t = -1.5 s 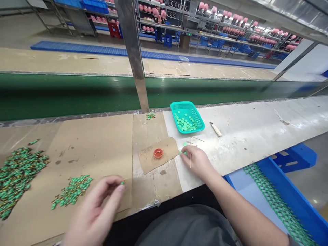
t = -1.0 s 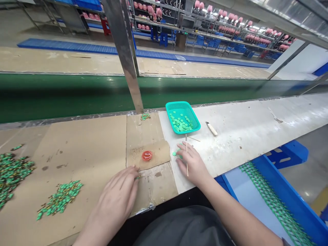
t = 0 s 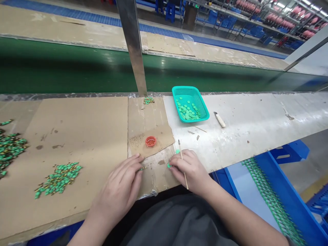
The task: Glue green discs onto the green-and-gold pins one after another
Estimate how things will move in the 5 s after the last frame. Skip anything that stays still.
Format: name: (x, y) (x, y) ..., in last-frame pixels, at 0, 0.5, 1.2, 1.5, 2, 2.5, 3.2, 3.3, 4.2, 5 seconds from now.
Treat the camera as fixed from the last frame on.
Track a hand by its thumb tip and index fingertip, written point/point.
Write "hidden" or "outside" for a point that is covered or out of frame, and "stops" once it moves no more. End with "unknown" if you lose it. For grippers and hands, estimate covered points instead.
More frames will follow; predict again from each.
wooden glue applicator with needle tip: (183, 165) (179, 165) (184, 156) (191, 153) (178, 129) (169, 123) (159, 137) (158, 137) (175, 159) (179, 177)
green-and-gold pin: (143, 167) (146, 175) hidden hidden hidden hidden hidden hidden hidden hidden
left hand: (139, 173)/(144, 168) (141, 179)/(145, 178) (156, 182)/(166, 176) (158, 181)/(166, 170) (150, 177)/(159, 169) (152, 178)/(156, 182) (153, 181)/(154, 189) (153, 182)/(154, 190) (160, 189)/(160, 193) (160, 192)/(164, 191)
right hand: (174, 165)/(171, 168) (167, 166)/(167, 169) (183, 162)/(170, 143) (185, 155)/(176, 136) (164, 130)/(158, 136) (159, 121)/(165, 133) (142, 141)/(150, 148) (142, 140)/(150, 148) (166, 156)/(164, 157) (170, 172)/(167, 172)

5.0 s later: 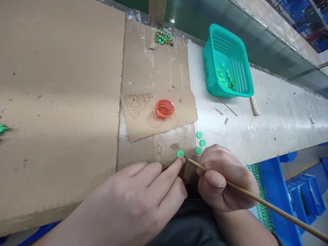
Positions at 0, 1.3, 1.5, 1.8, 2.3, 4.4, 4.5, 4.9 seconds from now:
wooden glue applicator with needle tip: (246, 193) (267, 114) (230, 90) (217, 93) (258, 114) (200, 170) (199, 169) (252, 215)
green disc: (180, 154) (180, 154) (180, 154) (180, 154) (180, 154) (176, 162) (176, 159) (175, 157)
left hand: (171, 192)/(174, 188) (169, 190)/(176, 187) (169, 186)/(175, 182) (171, 187)/(175, 181) (171, 189)/(176, 182) (147, 197)/(150, 203) (123, 184)/(122, 208) (169, 190)/(174, 208)
right hand: (212, 172)/(203, 170) (223, 109)/(210, 110) (181, 95)/(182, 110) (175, 97)/(177, 113) (193, 108)/(188, 119) (188, 165)/(191, 177) (186, 164)/(190, 175) (219, 203)/(232, 216)

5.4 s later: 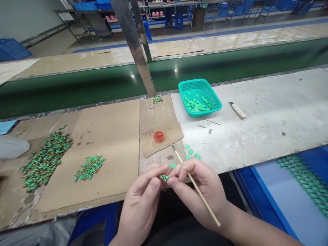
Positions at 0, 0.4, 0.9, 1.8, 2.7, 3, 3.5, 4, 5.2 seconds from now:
wooden glue applicator with needle tip: (194, 182) (189, 161) (196, 153) (200, 158) (188, 144) (183, 147) (178, 145) (185, 145) (195, 140)
green-and-gold pin: (163, 178) (166, 170) (174, 163) (179, 164) (181, 167) stops
left hand: (159, 177)/(165, 169) (164, 171)/(165, 172) (169, 169)/(174, 165) (171, 171)/(178, 165) (173, 169)/(178, 166) (173, 169)/(177, 167) (173, 168)/(178, 166) stops
right hand: (168, 182)/(180, 185) (192, 164)/(179, 153) (192, 158)/(189, 154) (194, 162)/(188, 163) (183, 164)/(178, 165) (182, 166)/(177, 166) (181, 163)/(179, 166) (184, 160)/(181, 165) (188, 158)/(186, 162)

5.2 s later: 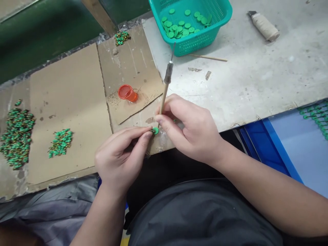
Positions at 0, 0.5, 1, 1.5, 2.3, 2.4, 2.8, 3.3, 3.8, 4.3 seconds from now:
wooden glue applicator with needle tip: (166, 85) (159, 97) (155, 113) (140, 118) (229, 85) (229, 82) (228, 85) outside (306, 104) (260, 108)
green-and-gold pin: (153, 131) (154, 130) hidden hidden (105, 167) (97, 173) (131, 148) (209, 85) (249, 53) (249, 53)
green disc: (156, 131) (156, 131) hidden hidden (119, 175) (114, 183) (141, 161) (209, 94) (244, 60) (244, 60)
right hand: (156, 119)/(155, 124) (153, 123)/(159, 132) (149, 130)/(152, 138) (147, 129)/(151, 143) (205, 93)/(206, 104) (204, 95)/(205, 106) (205, 94)/(203, 105) (320, 91)/(292, 106) (290, 112)/outside (232, 111)/(225, 114)

